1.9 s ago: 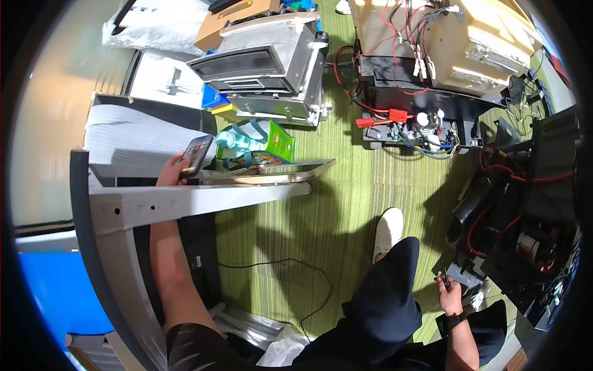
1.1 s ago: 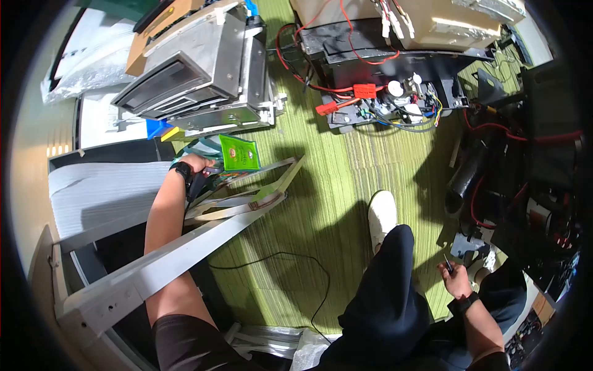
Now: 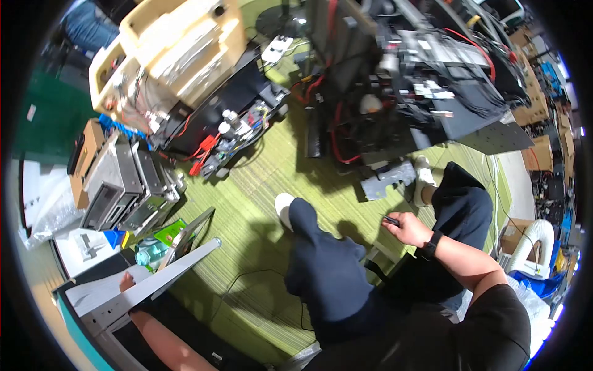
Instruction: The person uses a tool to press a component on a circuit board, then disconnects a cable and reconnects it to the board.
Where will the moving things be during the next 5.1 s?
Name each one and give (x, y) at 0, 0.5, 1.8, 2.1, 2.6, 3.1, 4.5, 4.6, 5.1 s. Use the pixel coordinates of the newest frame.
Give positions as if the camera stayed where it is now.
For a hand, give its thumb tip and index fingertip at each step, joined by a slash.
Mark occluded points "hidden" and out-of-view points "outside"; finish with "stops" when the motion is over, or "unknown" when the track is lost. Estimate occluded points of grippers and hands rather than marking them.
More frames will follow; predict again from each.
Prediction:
black-handled pliers: (391, 222) (464, 185) (460, 146) (454, 147) (459, 149) (447, 160) (433, 168) stops
red cable with gray connector: hidden hidden hidden hidden hidden (428, 155) hidden hidden (409, 157)
left hand: (130, 273)/(133, 273) (252, 318)/(239, 314) (438, 145)/(436, 140) (443, 132)/(447, 132) (440, 128)/(440, 126) (432, 160)/(434, 162) (416, 153)/(396, 138) (416, 156)/(402, 137) (419, 160)/(407, 151)
right hand: (386, 225)/(387, 224) (462, 194)/(459, 197) (454, 144)/(450, 138) (449, 148)/(444, 140) (453, 151)/(452, 149) (450, 164)/(445, 163) (437, 171)/(434, 178) (438, 172)/(435, 177) (442, 167)/(438, 175)

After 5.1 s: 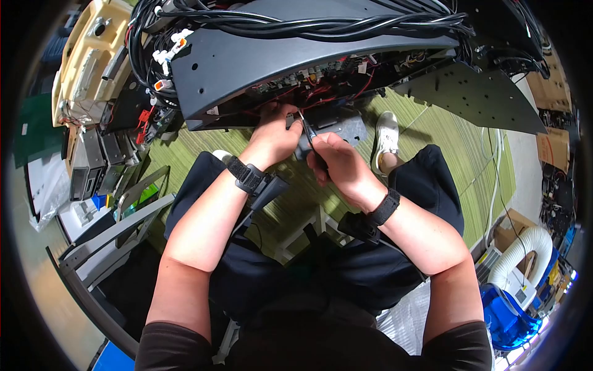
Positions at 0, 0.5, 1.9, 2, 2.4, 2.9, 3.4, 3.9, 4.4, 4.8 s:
black-handled pliers: (310, 136) (313, 135) (321, 132) (323, 135) (333, 141) (337, 143) (337, 144) (335, 134) (328, 136) (334, 136)
left hand: (300, 124)/(292, 110) (299, 125)/(279, 101) (275, 112)/(281, 111) (276, 111)/(282, 111) (282, 105)/(285, 108) (289, 103)/(294, 94) (299, 115)/(304, 119) (293, 121)/(299, 124) (279, 97)/(286, 101) (280, 96)/(285, 102)
right hand: (317, 137)/(313, 148) (321, 139)/(316, 151) (329, 141)/(323, 149) (330, 142)/(324, 151) (340, 151)/(333, 158) (346, 152)/(338, 159) (345, 153)/(338, 160) (340, 144)/(335, 150) (334, 147)/(331, 153) (339, 147)/(335, 153)

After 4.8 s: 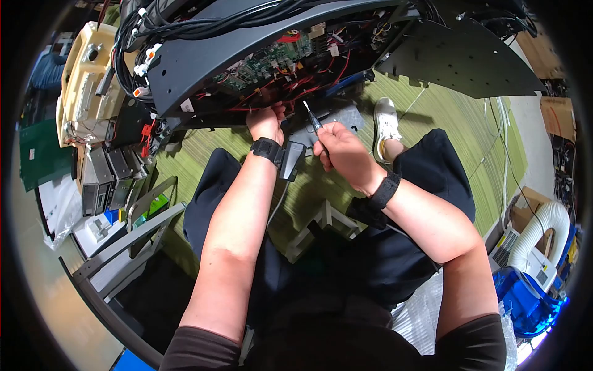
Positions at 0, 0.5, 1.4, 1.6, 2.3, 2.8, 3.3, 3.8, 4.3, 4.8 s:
black-handled pliers: (314, 121) (308, 119) (288, 116) (277, 127) (281, 127) (284, 127) (282, 126) (281, 125) stops
red cable with gray connector: (285, 107) (280, 116) (275, 117) (276, 115) (267, 115) (270, 117) stops
left hand: (264, 92)/(270, 98) (273, 121)/(281, 124) (262, 121)/(264, 112) (259, 116)/(262, 112) (261, 120)/(264, 118) (261, 125)/(263, 116) (262, 125)/(266, 122) (261, 124)/(262, 114) stops
right hand: (321, 131)/(319, 138) (311, 129)/(310, 132) (287, 124)/(288, 128) (279, 135)/(281, 139) (276, 113)/(274, 107) (287, 111)/(278, 119) (280, 115)/(272, 119) stops

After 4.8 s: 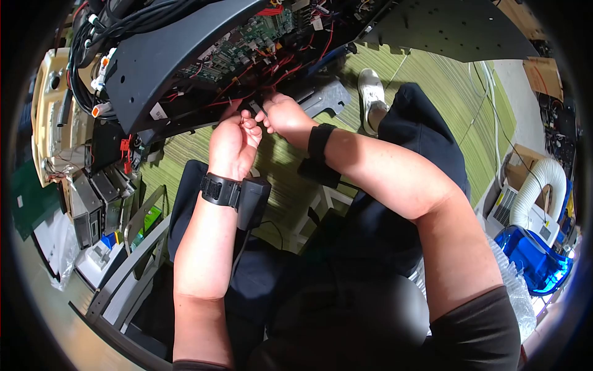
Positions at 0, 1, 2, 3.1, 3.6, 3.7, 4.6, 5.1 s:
right hand: (264, 101)/(257, 105) (265, 100)/(258, 95) (264, 99)/(256, 91) (262, 104)/(258, 107) (259, 105)/(255, 111) (264, 101)/(254, 102) (263, 99)/(253, 104) (265, 101)/(258, 106)

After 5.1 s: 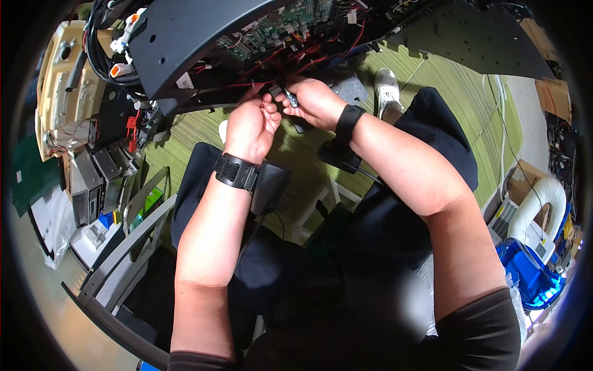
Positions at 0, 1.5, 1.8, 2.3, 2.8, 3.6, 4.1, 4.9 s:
right hand: (289, 88)/(281, 92) (287, 80)/(276, 85) (287, 80)/(275, 86) (287, 79)/(274, 90) (285, 81)/(277, 87) (276, 98)/(274, 103) (279, 100)/(278, 102) (281, 98)/(279, 97)

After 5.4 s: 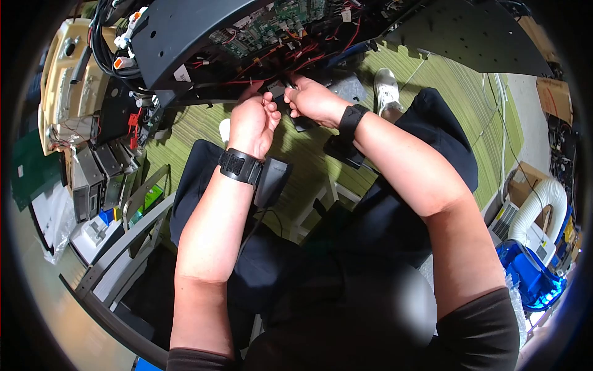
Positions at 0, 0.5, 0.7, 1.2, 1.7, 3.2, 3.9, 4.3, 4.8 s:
black-handled pliers: (289, 86) (289, 85) (287, 83) (284, 85) (282, 86) hidden hidden (282, 97) (278, 98)
red cable with gray connector: (276, 90) (276, 91) (277, 89) hidden hidden (289, 81) (285, 81) stops
left hand: (261, 97)/(262, 84) (259, 98)/(260, 87) (264, 100)/(267, 92) (266, 85)/(276, 89) (266, 79)/(275, 82) (265, 76)/(266, 87) (264, 74)/(265, 85) (261, 82)/(265, 86) (262, 90)/(268, 85)

